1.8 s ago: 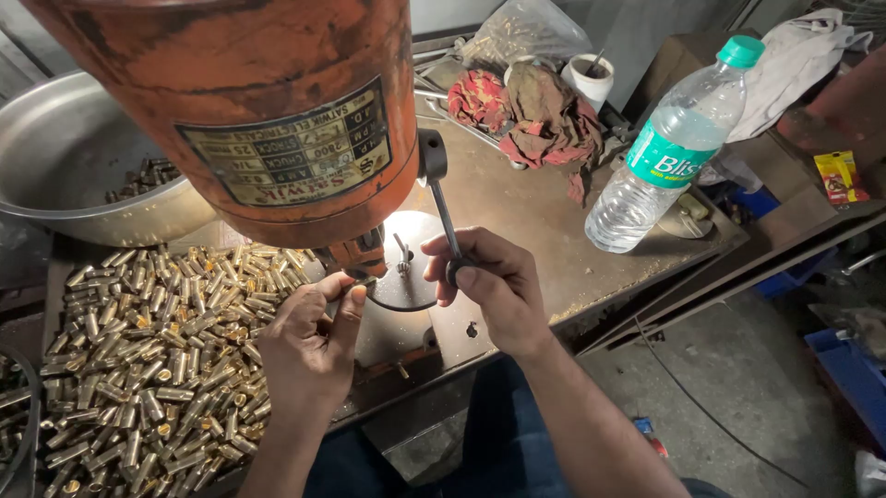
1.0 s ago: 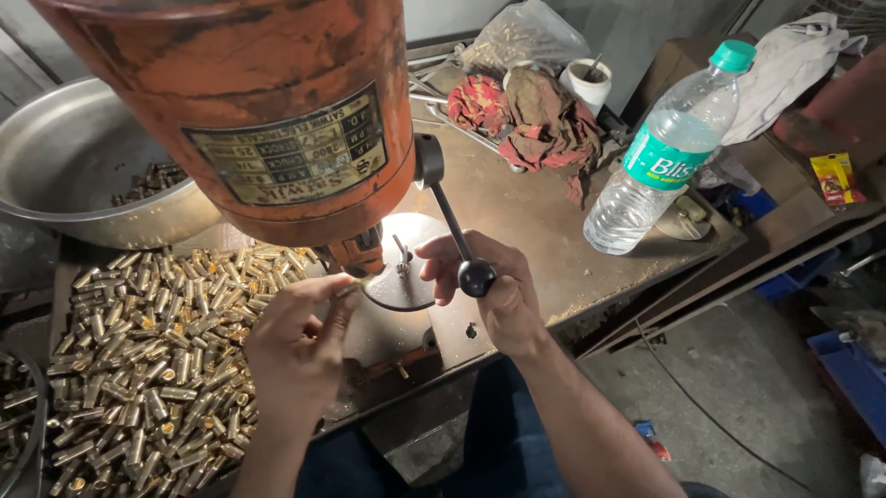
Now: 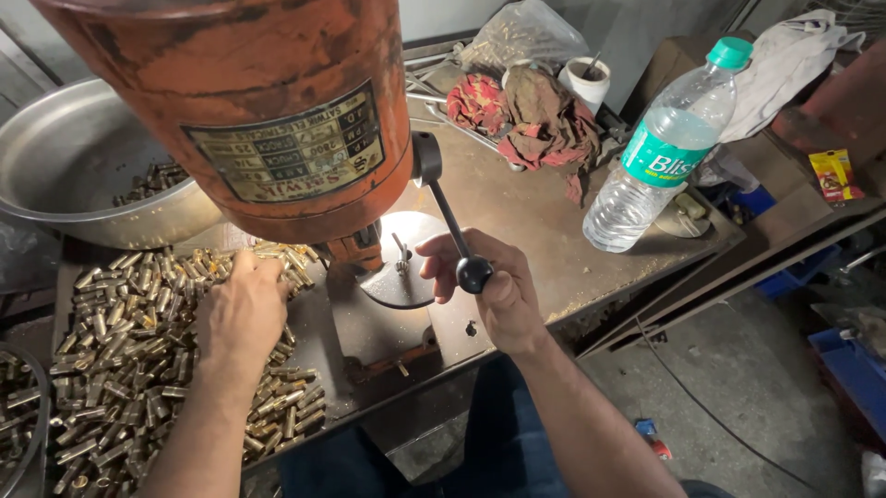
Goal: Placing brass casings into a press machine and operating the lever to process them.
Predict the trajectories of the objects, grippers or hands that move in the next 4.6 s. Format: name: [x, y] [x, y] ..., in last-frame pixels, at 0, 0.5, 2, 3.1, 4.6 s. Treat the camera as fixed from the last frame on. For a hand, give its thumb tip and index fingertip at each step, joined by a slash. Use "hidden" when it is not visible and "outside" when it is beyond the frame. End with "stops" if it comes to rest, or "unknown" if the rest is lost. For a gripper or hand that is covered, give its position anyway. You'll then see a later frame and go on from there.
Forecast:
brass casing: hidden [302, 278] [358, 283] hidden hidden
handful of brass casings: hidden hidden [317, 317] hidden [124, 289]
left hand: [288, 286]/[280, 269] [295, 294]/[293, 276] [362, 292]/[350, 278] [311, 283]/[305, 273] [47, 264]/[83, 251]
right hand: [513, 288]/[425, 251] [514, 285]/[427, 251] [457, 272]/[429, 250] [519, 294]/[424, 245] [510, 289]/[428, 243]

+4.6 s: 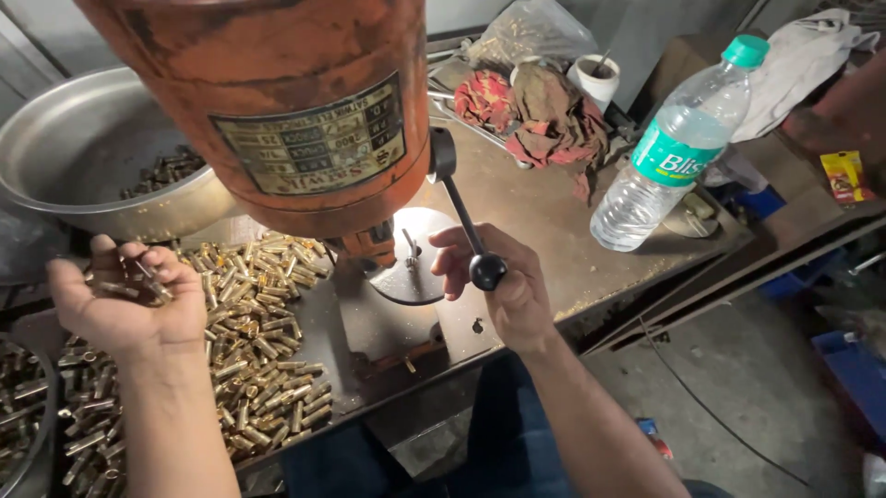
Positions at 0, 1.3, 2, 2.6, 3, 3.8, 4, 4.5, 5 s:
brass casing: hidden hidden [347, 290] [361, 282] [370, 276] [372, 279] [373, 280] [367, 281] hidden
handful of brass casings: [136, 282] hidden [307, 333] [320, 324] [331, 314] [330, 314] [331, 315] [323, 317] [254, 324]
left hand: [61, 256]/[96, 244] [284, 238]/[277, 237] [345, 306]/[337, 285] [361, 293]/[351, 275] [371, 281]/[358, 268] [371, 286]/[360, 273] [371, 287]/[363, 274] [366, 289]/[359, 273] [229, 282]/[240, 294]
right hand: [524, 288]/[440, 241] [482, 293]/[491, 209] [558, 268]/[464, 298] [534, 266]/[468, 237] [524, 275]/[446, 244] [485, 273]/[467, 253] [480, 272]/[469, 254] [486, 300]/[463, 260] [512, 183]/[447, 229]

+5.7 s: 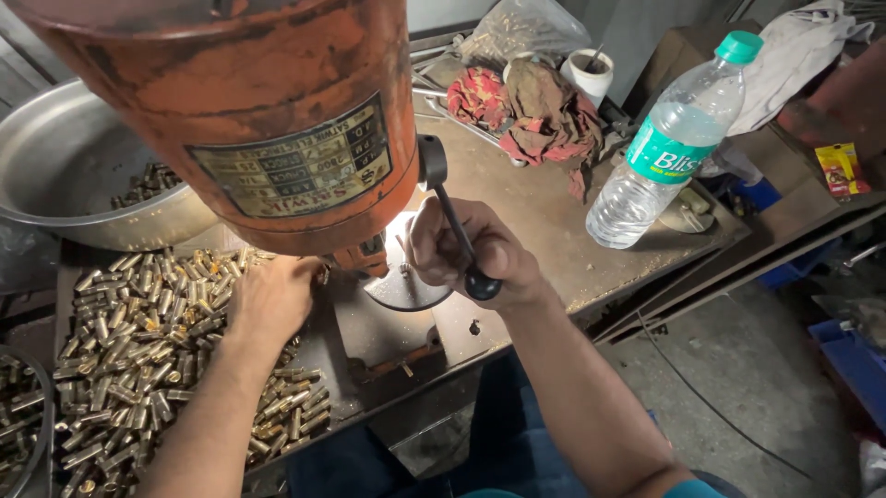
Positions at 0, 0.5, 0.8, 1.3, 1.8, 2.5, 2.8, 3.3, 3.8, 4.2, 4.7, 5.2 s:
brass casing: hidden [335, 286] [355, 287] [360, 286] [360, 287] hidden hidden hidden hidden hidden hidden hidden
brass casing: hidden hidden hidden hidden hidden hidden hidden hidden [318, 274] [329, 305] [317, 299] [319, 300]
handful of brass casings: [270, 327] [288, 321] [308, 323] [319, 322] [319, 323] [252, 329] hidden hidden hidden [287, 339] stops
left hand: [307, 270]/[321, 270] [328, 297]/[335, 281] [348, 293]/[347, 282] [360, 293]/[350, 281] [361, 297]/[350, 284] [238, 280]/[254, 291] [298, 276]/[286, 261] [312, 293]/[303, 273] [311, 275]/[306, 271] [322, 309]/[325, 298] [316, 309]/[312, 296] [318, 310]/[315, 295]
right hand: [504, 260]/[430, 256] [505, 263]/[425, 258] [528, 258]/[426, 260] [455, 287]/[415, 239] [436, 280]/[410, 239] [517, 244]/[437, 288] [494, 264]/[440, 291] [495, 268]/[450, 288] [510, 259]/[451, 283] [519, 257]/[450, 284] [521, 247]/[451, 284] [524, 245]/[452, 283]

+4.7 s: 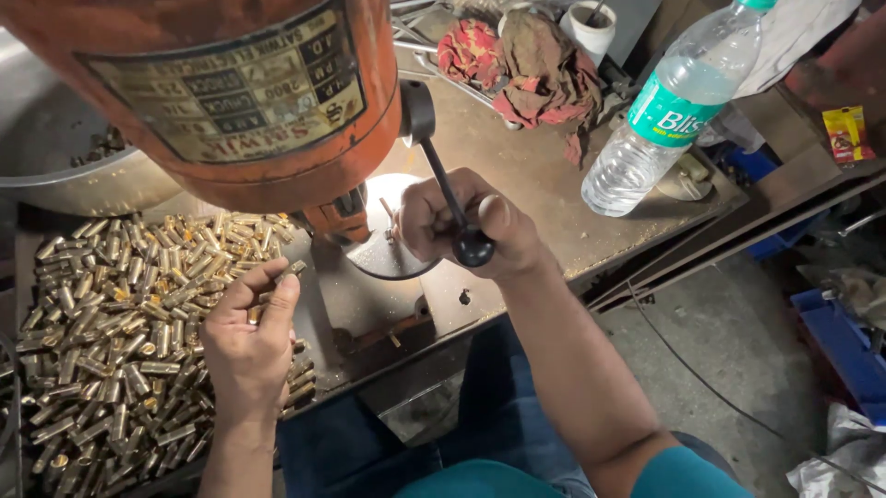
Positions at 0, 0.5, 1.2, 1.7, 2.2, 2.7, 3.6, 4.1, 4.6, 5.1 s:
brass casing: [292, 270] [294, 271] [294, 271] [320, 263] [342, 252] [344, 255] hidden hidden hidden hidden
handful of brass casings: [256, 311] [256, 315] [258, 315] [272, 312] [298, 295] [299, 298] [237, 323] hidden hidden hidden
left hand: [291, 281]/[286, 266] [293, 282]/[290, 266] [295, 282]/[289, 266] [315, 278]/[305, 257] [343, 260]/[330, 245] [344, 265]/[331, 249] [207, 274]/[223, 284] [253, 334]/[238, 319] [269, 364]/[259, 356] [274, 385]/[267, 370]
right hand: [511, 210]/[434, 253] [514, 207]/[435, 252] [518, 206]/[439, 251] [518, 215]/[438, 256] [487, 232]/[429, 245] [431, 247]/[410, 211] [523, 165]/[415, 234] [508, 168]/[405, 232] [511, 165]/[411, 237] [516, 166]/[412, 233]

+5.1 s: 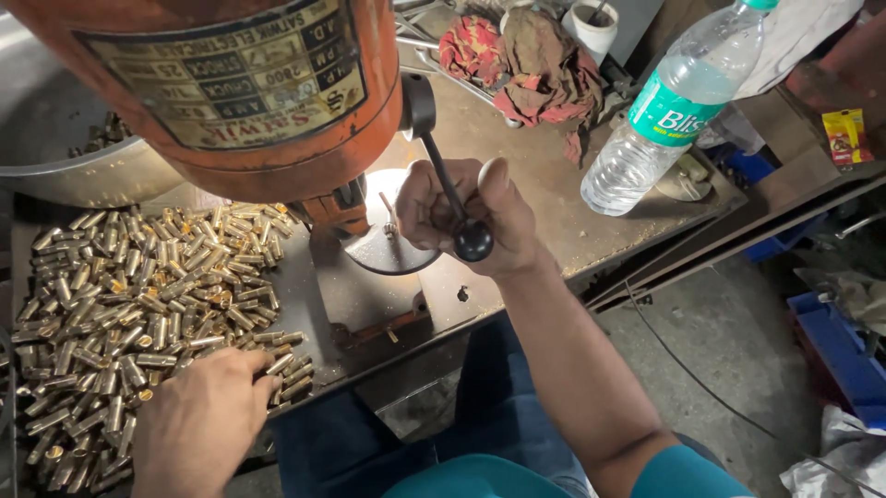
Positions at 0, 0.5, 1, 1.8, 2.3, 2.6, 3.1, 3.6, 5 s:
brass casing: hidden [297, 295] [335, 256] [342, 257] [343, 256] [339, 260] hidden hidden hidden
left hand: [273, 379]/[266, 364] [288, 314]/[287, 296] [333, 266]/[322, 250] [342, 267]/[330, 252] [342, 267]/[330, 252] [338, 275]/[329, 258] [115, 102]/[118, 94] [124, 127]/[127, 129] [238, 248]/[248, 251]
right hand: [516, 163]/[412, 229] [518, 166]/[409, 230] [540, 184]/[408, 236] [434, 251]/[404, 216] [503, 225]/[409, 221] [536, 216]/[409, 236] [544, 151]/[419, 231] [532, 143]/[418, 222] [522, 240]/[426, 243]

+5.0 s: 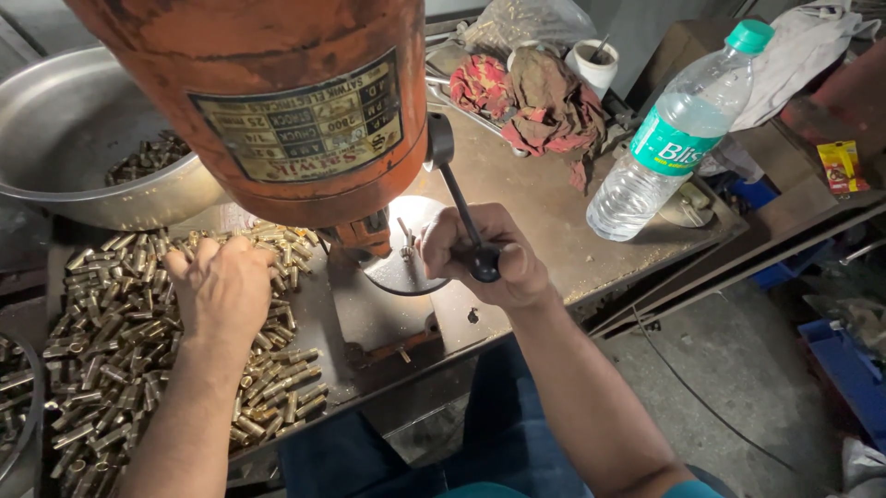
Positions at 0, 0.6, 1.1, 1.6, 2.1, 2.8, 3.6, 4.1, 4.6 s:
left hand: [262, 269]/[271, 271] [278, 255]/[269, 234] [295, 282]/[292, 268] [347, 289]/[337, 271] [361, 282]/[347, 267] [360, 286]/[348, 270] [298, 281]/[288, 264] [289, 286]/[291, 261] [324, 288]/[335, 270]
right hand: [529, 267]/[440, 267] [533, 259]/[442, 272] [524, 262]/[442, 273] [514, 269]/[438, 265] [462, 277]/[424, 237] [483, 272]/[420, 243] [518, 257]/[428, 268] [519, 259]/[427, 268] [541, 244]/[427, 266]

